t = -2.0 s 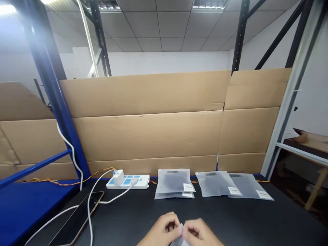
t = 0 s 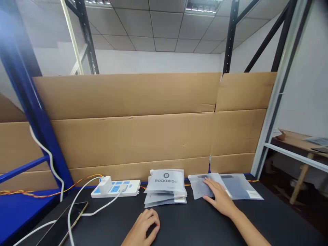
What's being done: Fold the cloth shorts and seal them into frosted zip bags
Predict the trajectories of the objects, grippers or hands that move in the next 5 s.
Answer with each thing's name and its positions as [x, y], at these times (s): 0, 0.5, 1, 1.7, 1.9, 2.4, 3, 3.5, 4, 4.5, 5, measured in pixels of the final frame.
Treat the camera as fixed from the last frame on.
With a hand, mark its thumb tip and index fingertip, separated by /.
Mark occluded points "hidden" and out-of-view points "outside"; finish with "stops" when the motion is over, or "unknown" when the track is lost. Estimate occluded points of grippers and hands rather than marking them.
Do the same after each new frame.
frosted zip bag with white label: [206, 185] [206, 188] outside outside outside outside outside outside outside outside [101, 233]
navy cloth shorts: hidden hidden hidden hidden hidden hidden hidden hidden hidden [201, 233] outside
left hand: [160, 224]/[159, 232] [159, 226]/[158, 233] [166, 240]/outside [151, 211]/[149, 224] [152, 209]/[152, 221] [153, 212]/[153, 223] [148, 208]/[148, 219] [146, 206]/[147, 216] [158, 215]/[159, 225] [116, 215]/[117, 223] outside/[127, 238]
right hand: [205, 196]/[203, 181] [212, 195]/[207, 188] outside/[169, 241] [190, 244]/[196, 243] [183, 231]/[181, 235] [175, 234]/[172, 231] [178, 241]/[178, 233] [185, 239]/[181, 233] outside [206, 227]/[205, 217] outside

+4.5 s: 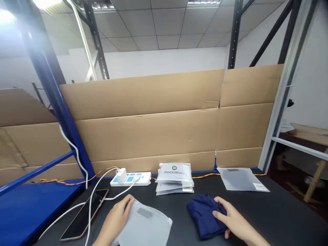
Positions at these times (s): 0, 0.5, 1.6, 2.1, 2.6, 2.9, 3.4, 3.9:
frosted zip bag with white label: [145, 227] [122, 212] [119, 210] stops
navy cloth shorts: [207, 215] [211, 242] [187, 242] [188, 244] outside outside [187, 237] [188, 233]
left hand: [133, 199]/[134, 205] [138, 228]/[142, 217] [154, 244]/[156, 239] outside/[148, 243] unknown
right hand: [210, 210]/[210, 203] [227, 240]/[219, 227] [223, 234]/[222, 225] [237, 244]/[234, 242] outside outside [208, 187]/[207, 194] [211, 188]/[210, 194]

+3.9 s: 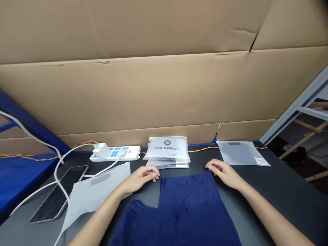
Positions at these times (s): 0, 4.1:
navy cloth shorts: [179, 214] [214, 218]
right hand: [208, 166]/[206, 170] [223, 211]/[218, 200]

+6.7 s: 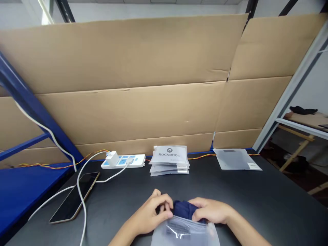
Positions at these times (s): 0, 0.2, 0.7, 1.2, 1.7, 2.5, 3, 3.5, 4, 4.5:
frosted zip bag with white label: [184, 233] [184, 232] [183, 234] [185, 236] [178, 228] [185, 223] [186, 211] [182, 199] [169, 152] [167, 153]
navy cloth shorts: [184, 212] [183, 211] [182, 219] [184, 226] hidden hidden hidden hidden hidden hidden
left hand: [173, 216]/[171, 212] [177, 222]/[178, 203] [174, 212]/[164, 225] [177, 226]/[162, 235] [170, 205]/[162, 213] [173, 199]/[175, 206] [166, 202]/[162, 209] [178, 217]/[187, 202] [164, 155]/[169, 147] [170, 163]/[170, 151]
right hand: [194, 221]/[187, 217] [188, 210]/[184, 208] [187, 199]/[185, 213] [188, 207]/[189, 227] [189, 201]/[186, 206] [178, 205]/[182, 209] [195, 176]/[199, 185] [196, 176]/[198, 182] [195, 177]/[194, 175] [193, 181]/[192, 183]

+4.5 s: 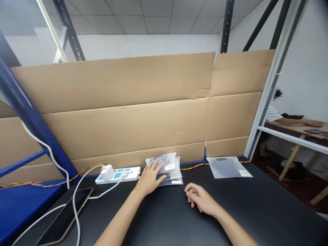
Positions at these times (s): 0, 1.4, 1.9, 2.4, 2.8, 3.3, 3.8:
frosted zip bag with white label: [229, 167] [230, 169] [225, 201] [200, 217] [173, 234] [164, 224] [168, 230]
left hand: [164, 175]/[165, 162] [161, 216]/[169, 203] [161, 219]/[168, 206] [162, 209]/[165, 207] [165, 207]/[164, 210] [150, 191]/[149, 197] [158, 194]/[158, 200]
right hand: [186, 192]/[186, 193] [211, 172]/[214, 165] [204, 223]/[205, 209] unknown

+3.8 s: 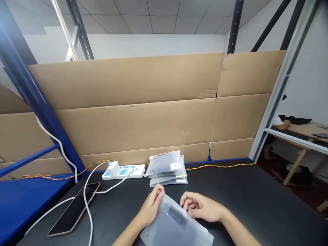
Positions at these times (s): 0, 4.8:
frosted zip bag with white label: [175, 226] [116, 205]
left hand: [164, 190]/[163, 197] [168, 217]/[171, 221]
right hand: [188, 219]/[182, 209] [217, 207]/[216, 210]

